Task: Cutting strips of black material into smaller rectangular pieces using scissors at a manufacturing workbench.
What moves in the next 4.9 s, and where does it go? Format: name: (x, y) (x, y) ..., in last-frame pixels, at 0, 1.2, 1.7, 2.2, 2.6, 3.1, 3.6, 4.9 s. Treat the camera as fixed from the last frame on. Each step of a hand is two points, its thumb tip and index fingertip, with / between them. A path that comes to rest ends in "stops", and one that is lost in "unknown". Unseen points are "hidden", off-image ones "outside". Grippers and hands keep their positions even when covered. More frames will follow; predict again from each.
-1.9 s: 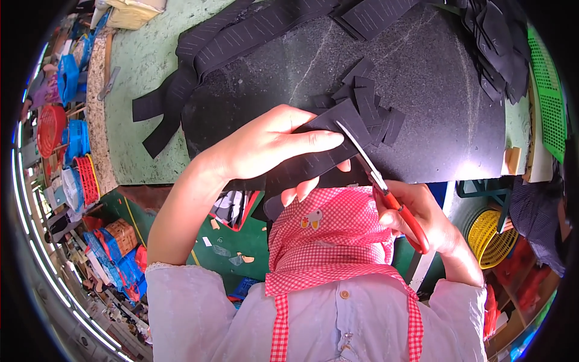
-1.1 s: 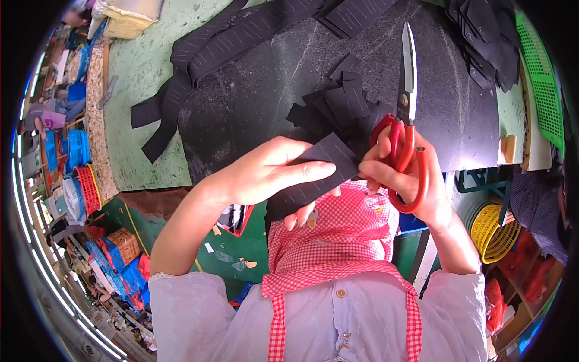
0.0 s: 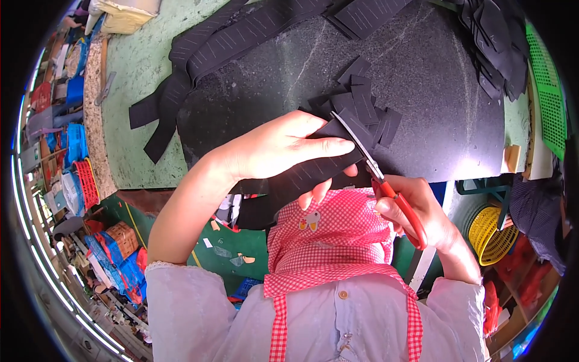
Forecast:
red-handled scissors: (381, 181) (383, 207) (378, 185) (415, 126) (392, 197) (380, 196) (377, 182) (382, 202)
stack of marked black strips: (308, 167) (298, 174) (299, 168) (309, 192) (298, 169) (303, 167) (300, 163) (299, 172)
left hand: (352, 145)/(346, 172) (328, 157)/(332, 180) (344, 148)/(340, 175) (349, 173)/(346, 194) (316, 145)/(323, 170) (328, 144)/(334, 170) (331, 136)/(339, 161) (329, 152)/(331, 176)
right hand: (368, 204)/(375, 207) (370, 244)/(374, 214) (365, 211)/(373, 211) (368, 185)/(387, 161) (391, 227)/(376, 218) (368, 231)/(375, 215) (364, 208)/(374, 214) (374, 238)/(378, 219)

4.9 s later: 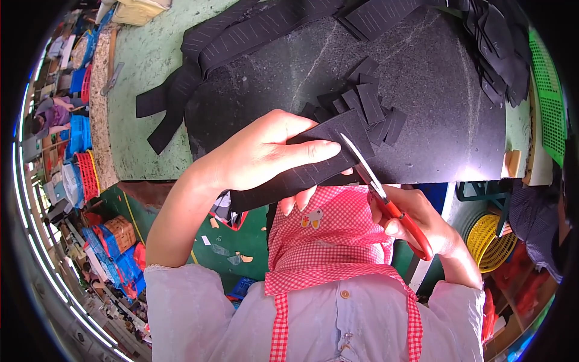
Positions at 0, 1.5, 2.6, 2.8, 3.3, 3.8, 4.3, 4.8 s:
red-handled scissors: (385, 199) (418, 132) (387, 193) (385, 193) (385, 191) (382, 179) (411, 127) (418, 150)
stack of marked black strips: (306, 165) (313, 190) (314, 146) (312, 150) (313, 152) (318, 156) (310, 192) (320, 162)
left hand: (336, 145)/(336, 171) (341, 174)/(336, 198) (327, 130)/(333, 152) (332, 130)/(335, 154) (333, 133)/(342, 157) (348, 139)/(354, 163) (348, 177)/(344, 197) (328, 152)/(335, 172)
right hand: (376, 233)/(380, 217) (375, 175)/(394, 158) (369, 229)/(385, 207) (367, 225)/(384, 207) (369, 221)/(384, 210) (370, 201)/(379, 206) (367, 184)/(389, 160) (415, 170)/(403, 183)

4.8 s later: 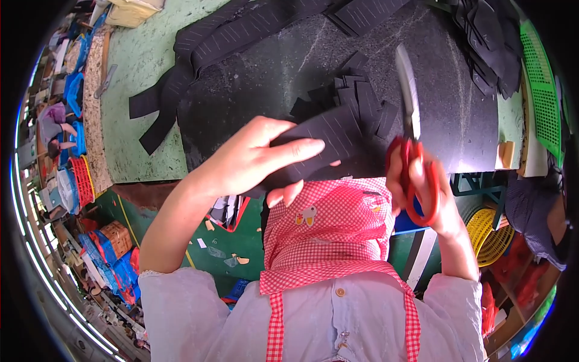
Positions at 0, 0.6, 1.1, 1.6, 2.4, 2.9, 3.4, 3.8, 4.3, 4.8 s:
red-handled scissors: (412, 141) (383, 186) (381, 166) (413, 118) (384, 191) (379, 182) (375, 166) (410, 123) (419, 128) (382, 193)
stack of marked black strips: (312, 156) (314, 142) (313, 138) (321, 176) (307, 132) (315, 139) (311, 142) (323, 181) (326, 164) (318, 137)
left hand: (321, 144)/(328, 165) (321, 132)/(323, 155) (332, 124)/(325, 149) (332, 167)/(328, 186) (309, 116)/(328, 140) (324, 124)/(337, 147) (334, 126)/(344, 150) (342, 176)/(338, 194) (328, 162)/(318, 185) (321, 130)/(316, 155)
right hand: (409, 161)/(398, 176) (371, 216)/(380, 205) (369, 188)/(382, 196) (370, 173)/(390, 153) (369, 226)/(378, 200) (364, 217)/(376, 202) (361, 190)/(372, 197) (367, 179)/(386, 157) (375, 169)/(396, 155) (366, 229)/(380, 206)

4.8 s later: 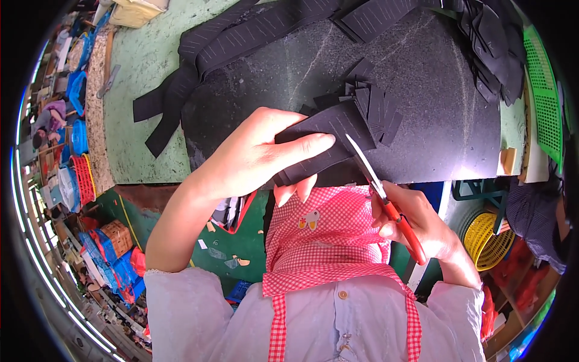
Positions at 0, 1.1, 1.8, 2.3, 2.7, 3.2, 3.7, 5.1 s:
red-handled scissors: (385, 200) (418, 122) (387, 196) (387, 189) (384, 177) (419, 123) (424, 137) (395, 164)
stack of marked black strips: (324, 145) (339, 165) (329, 126) (338, 131) (338, 140) (345, 164) (340, 147) (341, 118)
left hand: (327, 138)/(322, 162) (360, 161)/(355, 174) (323, 125)/(332, 138) (337, 130)/(344, 145) (347, 134)/(349, 152) (351, 161)/(351, 162) (334, 152)/(341, 147) (345, 114)/(352, 129)
right hand: (369, 236)/(383, 212) (374, 168)/(392, 153) (376, 224)/(381, 212) (369, 220)/(382, 208) (366, 203)/(380, 206) (373, 172)/(393, 152) (402, 168)/(403, 165) (381, 188)/(391, 196)

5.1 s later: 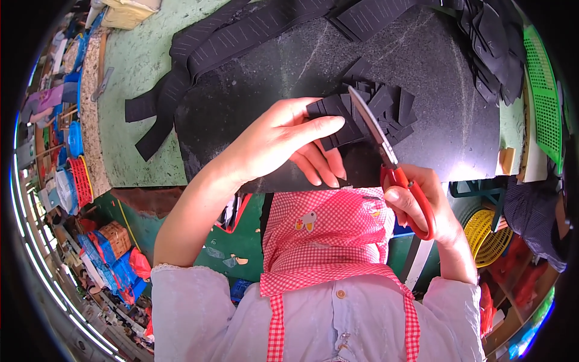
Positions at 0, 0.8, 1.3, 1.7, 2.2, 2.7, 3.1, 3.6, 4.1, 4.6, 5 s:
red-handled scissors: (393, 167) (413, 127) (422, 130) (374, 203) (365, 216) (359, 216) (357, 224) (363, 231) (463, 123) stops
stack of marked black strips: (337, 121) (330, 156) (343, 157) (308, 149) (302, 148) (309, 158) (314, 169) (328, 196) hidden hidden hidden
pile of black rectangular pieces: (380, 107) (380, 107) (380, 107) (380, 107) (380, 107) (380, 107) (380, 107) (380, 107) (380, 107) (380, 107) (347, 106)
left hand: (340, 117)/(347, 132) (331, 136)/(336, 155) (329, 171)/(334, 180) (294, 164)/(304, 181) (291, 163)/(307, 173) (303, 170)/(312, 189) (311, 178)/(316, 198) (332, 204)/(332, 225) (314, 113)/(283, 124) (292, 149)/(288, 97) (318, 139)/(325, 82)
right hand: (378, 192)/(388, 199) (357, 174)/(383, 157) (367, 174)/(389, 158) (365, 237)/(366, 228) (354, 256)/(362, 230) (344, 246)/(360, 235) (345, 250)/(359, 243) (354, 254)/(363, 255) (466, 143)/(474, 131) (387, 193)/(388, 163) (362, 116)/(378, 74)

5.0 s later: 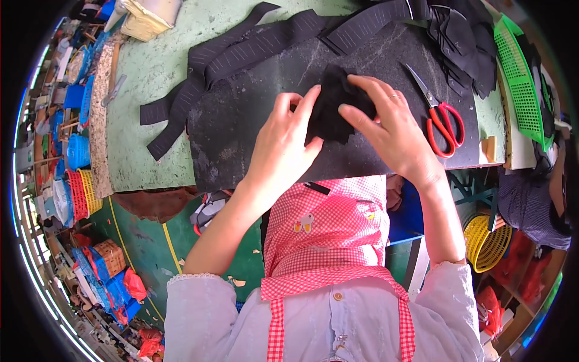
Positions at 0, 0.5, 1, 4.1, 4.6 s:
pile of black rectangular pieces: (337, 104) (328, 107) (317, 103) hidden hidden
left hand: (314, 139)/(318, 88) (323, 144)/(320, 88) (288, 116)/(290, 68) (396, 211)/(405, 204) (418, 166)/(426, 122)
right hand: (349, 111)/(360, 79) (325, 110)/(335, 78) (307, 147)/(324, 73) (347, 341)/(338, 341) (377, 348)/(374, 349)

